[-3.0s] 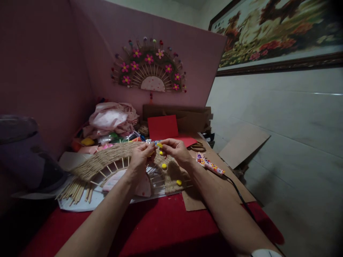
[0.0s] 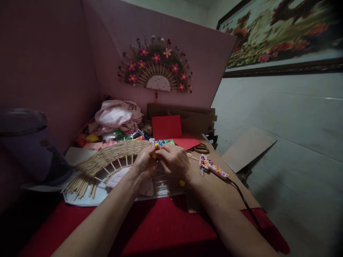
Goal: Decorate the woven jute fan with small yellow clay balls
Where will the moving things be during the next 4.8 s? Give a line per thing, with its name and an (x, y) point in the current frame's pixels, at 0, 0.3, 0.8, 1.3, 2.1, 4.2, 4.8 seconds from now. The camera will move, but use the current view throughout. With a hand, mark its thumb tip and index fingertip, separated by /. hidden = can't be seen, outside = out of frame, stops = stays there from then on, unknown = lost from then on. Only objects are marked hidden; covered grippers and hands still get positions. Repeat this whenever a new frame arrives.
floral hot glue gun: (212, 167) (212, 167) (212, 167) (212, 167) (212, 167) (203, 138) (206, 137)
left hand: (159, 143)/(159, 146) (161, 144)/(160, 147) (161, 143)/(162, 147) (165, 148)/(165, 145) (158, 140)/(159, 145) (144, 140)/(144, 149) (191, 149)/(189, 152)
right hand: (159, 158)/(155, 155) (164, 148)/(160, 144) (167, 144)/(162, 137) (165, 145)/(161, 144) (168, 142)/(164, 143) (198, 147)/(203, 147) (200, 147)/(198, 147)

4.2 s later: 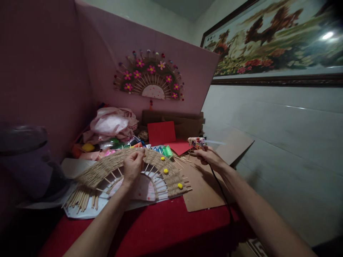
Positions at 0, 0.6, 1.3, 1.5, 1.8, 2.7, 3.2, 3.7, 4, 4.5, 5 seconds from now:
floral hot glue gun: (197, 144) (201, 144) (222, 149) (223, 148) (214, 148) (164, 150) (159, 151) stops
thin wooden stick: hidden (187, 149) (181, 155) (181, 155) (183, 154) hidden hidden hidden hidden hidden hidden
left hand: (145, 149)/(145, 158) (187, 154)/(185, 157) (179, 148)/(180, 151) (178, 145)/(178, 148) (182, 144)/(177, 146) (130, 148)/(133, 153) stops
right hand: (193, 152)/(197, 152) (196, 154)/(194, 153) (214, 154)/(212, 152) (215, 154)/(213, 152) (208, 152)/(203, 155) (161, 159)/(166, 162) (158, 158)/(162, 162) (156, 159)/(162, 164) (156, 160)/(161, 164) (156, 159)/(161, 164) (158, 157)/(164, 161)

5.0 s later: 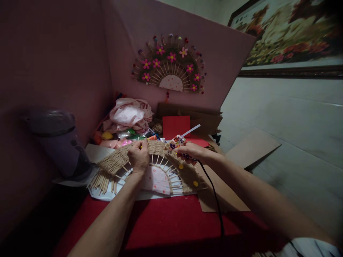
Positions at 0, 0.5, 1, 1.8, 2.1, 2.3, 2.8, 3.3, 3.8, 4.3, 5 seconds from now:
floral hot glue gun: (177, 143) (176, 145) (176, 145) (178, 144) (179, 143) (180, 143) (179, 144) (182, 141) (200, 132) (219, 163) (232, 172)
small yellow clay ball: hidden hidden hidden hidden hidden hidden hidden (149, 138) (155, 139) (154, 143) (156, 143)
left hand: (147, 138)/(149, 145) (146, 138)/(149, 145) (146, 138)/(149, 145) (147, 139)/(150, 145) (147, 139)/(150, 145) (148, 138)/(150, 145) (148, 138)/(151, 145) (151, 141)/(152, 137) (156, 139)/(156, 145) (158, 141)/(157, 142) (159, 142)/(158, 143)
right hand: (175, 151)/(180, 156) (173, 153)/(179, 157) (174, 153)/(180, 157) (174, 153)/(179, 157) (174, 151)/(179, 156) (174, 151)/(179, 156) (174, 153)/(178, 157) (175, 148)/(179, 153) (193, 136)/(193, 143) (221, 169)/(215, 163) (201, 150)/(200, 154)

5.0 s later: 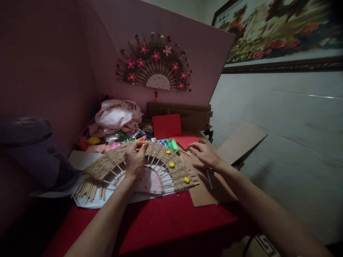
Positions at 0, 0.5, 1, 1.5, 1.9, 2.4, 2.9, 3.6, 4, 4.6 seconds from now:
small yellow clay ball: (144, 144) (141, 142) (142, 143) (144, 144) (151, 147) (151, 155) (154, 155) stops
left hand: (147, 143)/(146, 144) (144, 142)/(143, 144) (145, 141)/(144, 142) (146, 143)/(146, 142) (153, 148)/(152, 146) (151, 154)/(152, 154) (153, 154)/(154, 153) (152, 155)/(154, 156) (149, 153)/(153, 151) (150, 162)/(153, 153)
right hand: (190, 148)/(189, 151) (163, 136)/(169, 140) (167, 135)/(167, 145) (175, 135)/(165, 150) (179, 141)/(164, 153) (180, 144)/(164, 154) (180, 144)/(162, 151) (182, 143)/(165, 152) stops

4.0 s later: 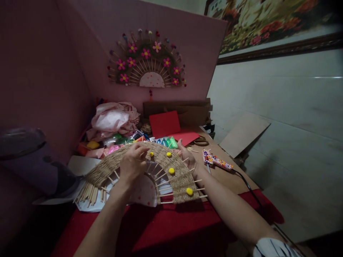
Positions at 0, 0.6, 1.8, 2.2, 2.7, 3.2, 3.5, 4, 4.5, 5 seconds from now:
left hand: (146, 153)/(150, 151) (148, 162)/(151, 153) (150, 156)/(152, 154) (147, 158)/(151, 151) (148, 159)/(150, 152) (147, 162)/(150, 153) (147, 162)/(152, 155) (144, 152)/(141, 147) (139, 151)/(137, 147) (138, 151)/(138, 147)
right hand: (180, 140)/(161, 149) (181, 141)/(163, 149) (180, 141)/(163, 152) (180, 141)/(163, 150) (182, 139)/(163, 149) (182, 141)/(165, 150) (182, 140)/(165, 148) (174, 141)/(169, 153) (168, 155)/(168, 154) (167, 139)/(169, 142)

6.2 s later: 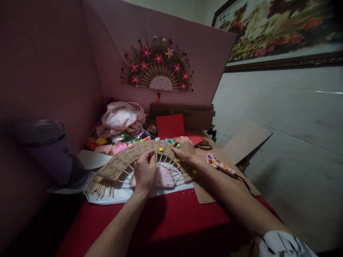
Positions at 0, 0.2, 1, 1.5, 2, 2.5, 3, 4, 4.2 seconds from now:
yellow clay lump: hidden hidden (164, 158) (161, 157) (163, 157) (162, 158) (162, 157) (162, 168) (162, 170)
left hand: (156, 154)/(156, 151) (156, 153)/(155, 149) (165, 154)/(163, 155) (168, 156)/(164, 156) (168, 156)/(163, 155) (169, 158)/(163, 158) (162, 157)/(158, 155) (168, 154)/(166, 164) (168, 156)/(165, 165)
right hand: (173, 147)/(175, 148) (173, 143)/(176, 145) (165, 160)/(164, 158) (169, 159)/(166, 160) (167, 159)/(167, 158) (166, 162)/(165, 161) (169, 157)/(168, 158) (167, 159)/(166, 157) (166, 161)/(167, 159)

